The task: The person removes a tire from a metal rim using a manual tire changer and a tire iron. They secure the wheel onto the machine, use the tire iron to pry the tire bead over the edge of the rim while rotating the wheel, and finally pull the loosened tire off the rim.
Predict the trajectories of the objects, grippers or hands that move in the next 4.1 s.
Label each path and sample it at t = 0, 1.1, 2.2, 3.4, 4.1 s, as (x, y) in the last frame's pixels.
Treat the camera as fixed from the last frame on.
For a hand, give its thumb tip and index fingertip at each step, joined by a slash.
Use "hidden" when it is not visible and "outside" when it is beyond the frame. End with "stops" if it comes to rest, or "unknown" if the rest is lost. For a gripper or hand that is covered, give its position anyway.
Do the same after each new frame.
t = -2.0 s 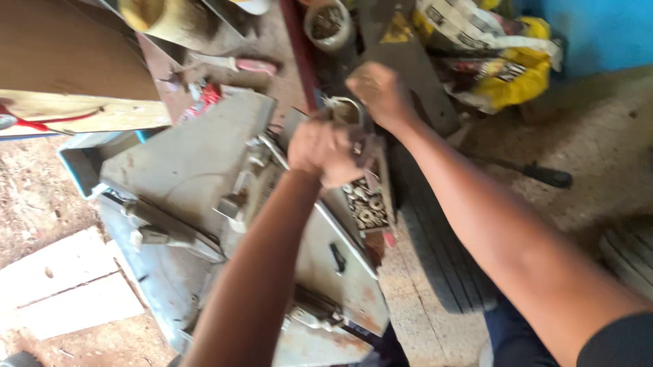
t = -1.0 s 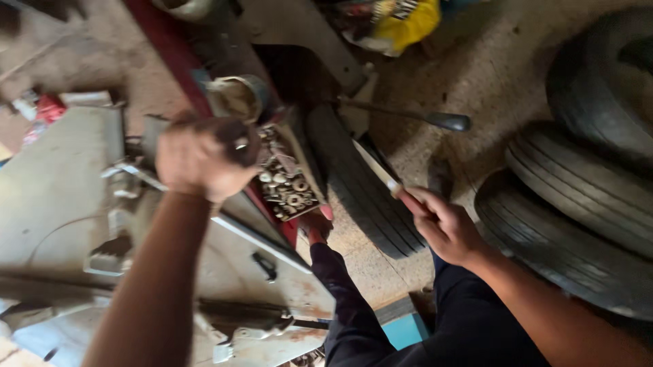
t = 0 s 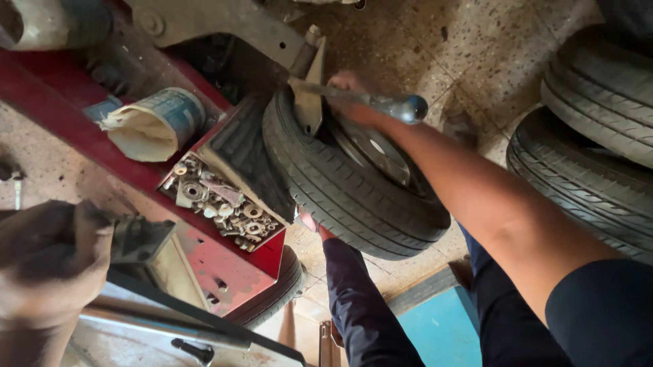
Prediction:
left hand: (94, 214)/(97, 241) (91, 230)/(86, 239) (97, 211)/(80, 232) (77, 202)/(66, 245) (65, 212)/(52, 256)
right hand: (329, 100)/(339, 101) (326, 118)/(323, 116) (330, 142)/(327, 136) (334, 132)/(333, 127) (329, 122)/(330, 120)

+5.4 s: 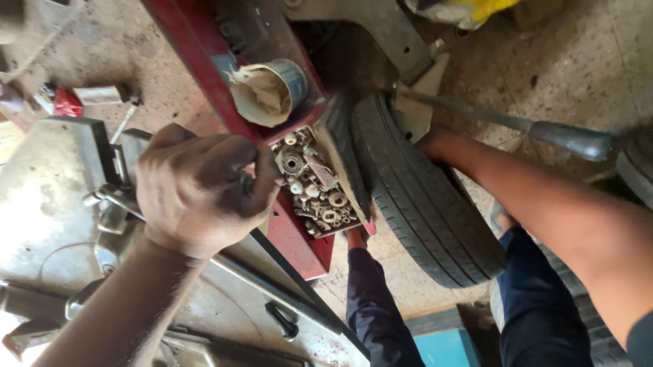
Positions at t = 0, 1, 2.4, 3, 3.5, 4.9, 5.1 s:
red-handled knife: hidden (255, 84) (93, 25) stops
left hand: (262, 140)/(248, 179) (263, 156)/(254, 165) (260, 146)/(240, 183) (257, 148)/(244, 184) (257, 146)/(239, 183) (252, 148)/(239, 186) (257, 156)/(243, 193)
right hand: (402, 155)/(406, 146) (255, 73)/(254, 68) (420, 138)/(419, 135) (421, 141)/(417, 139) (424, 139)/(414, 137) (400, 135)/(398, 134) (394, 129)/(393, 127)

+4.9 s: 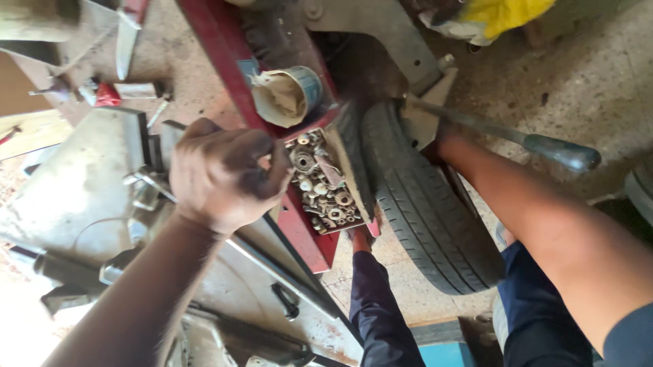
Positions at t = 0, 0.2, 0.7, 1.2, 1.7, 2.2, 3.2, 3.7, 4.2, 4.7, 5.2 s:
black rubber valve stem: (285, 301) (285, 301) (285, 301) (285, 301) (285, 301) (285, 301) (285, 301) (251, 266) (219, 233) (213, 277) (293, 331)
left hand: (276, 137)/(262, 171) (281, 145)/(266, 177) (285, 151)/(266, 176) (289, 148)/(274, 167) (281, 146)/(270, 169) (277, 159)/(257, 187) (270, 150)/(264, 141) (260, 146)/(247, 126) (185, 288)/(165, 271) outside/(143, 337) outside
right hand: (410, 139)/(408, 138) (406, 132)/(405, 130) (400, 125)/(400, 123) (399, 123)/(399, 121) (404, 118)/(405, 116) (403, 115)/(404, 113) (562, 197)/(559, 178) unknown

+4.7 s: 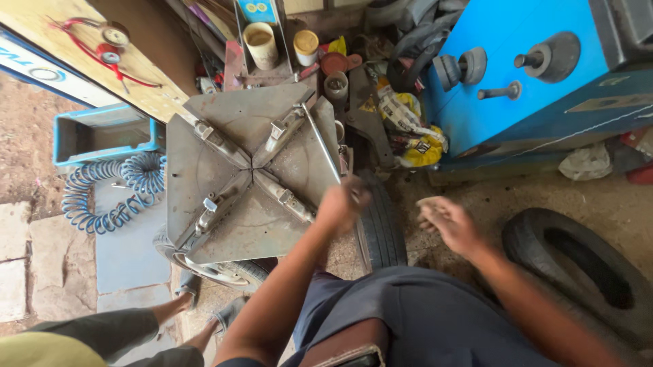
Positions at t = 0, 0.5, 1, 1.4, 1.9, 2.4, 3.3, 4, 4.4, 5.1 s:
black rubber valve stem: (359, 194) (394, 210) (383, 199) (361, 210) (315, 230) (319, 207) (322, 69) (327, 61) (329, 56) (431, 216)
left hand: (364, 197)/(359, 190) (395, 211)/(393, 207) (379, 191)/(383, 197) (355, 202)/(360, 206) (308, 223)/(307, 221) (308, 204)/(305, 201) (352, 208)/(346, 206) (381, 239)/(377, 236) (355, 221)/(352, 217) (390, 213)/(389, 199)
right hand: (426, 211)/(419, 211) (405, 202)/(407, 213) (403, 195)/(397, 194) (372, 202)/(368, 206) (337, 177)/(340, 174) (329, 202)/(326, 201) (324, 63)/(326, 62) (316, 66)/(320, 64) (336, 53)/(336, 52) (442, 215)/(439, 214)

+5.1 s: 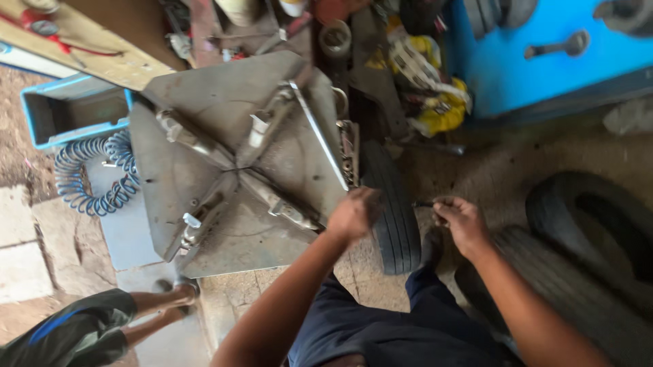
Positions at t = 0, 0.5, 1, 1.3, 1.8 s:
black rubber valve stem: (424, 204) (425, 245) (398, 246) (400, 249) (361, 229)
long steel valve puller rod: (318, 136) (318, 136) (318, 136) (343, 123) (398, 185)
left hand: (376, 208)/(376, 190) (420, 250)/(417, 240) (394, 249)/(392, 242) (394, 255)/(392, 248) (364, 236)/(362, 231)
right hand: (437, 205)/(434, 204) (437, 243)/(432, 242) (388, 191)/(390, 181) (347, 166)/(357, 136) (400, 209)/(402, 214)

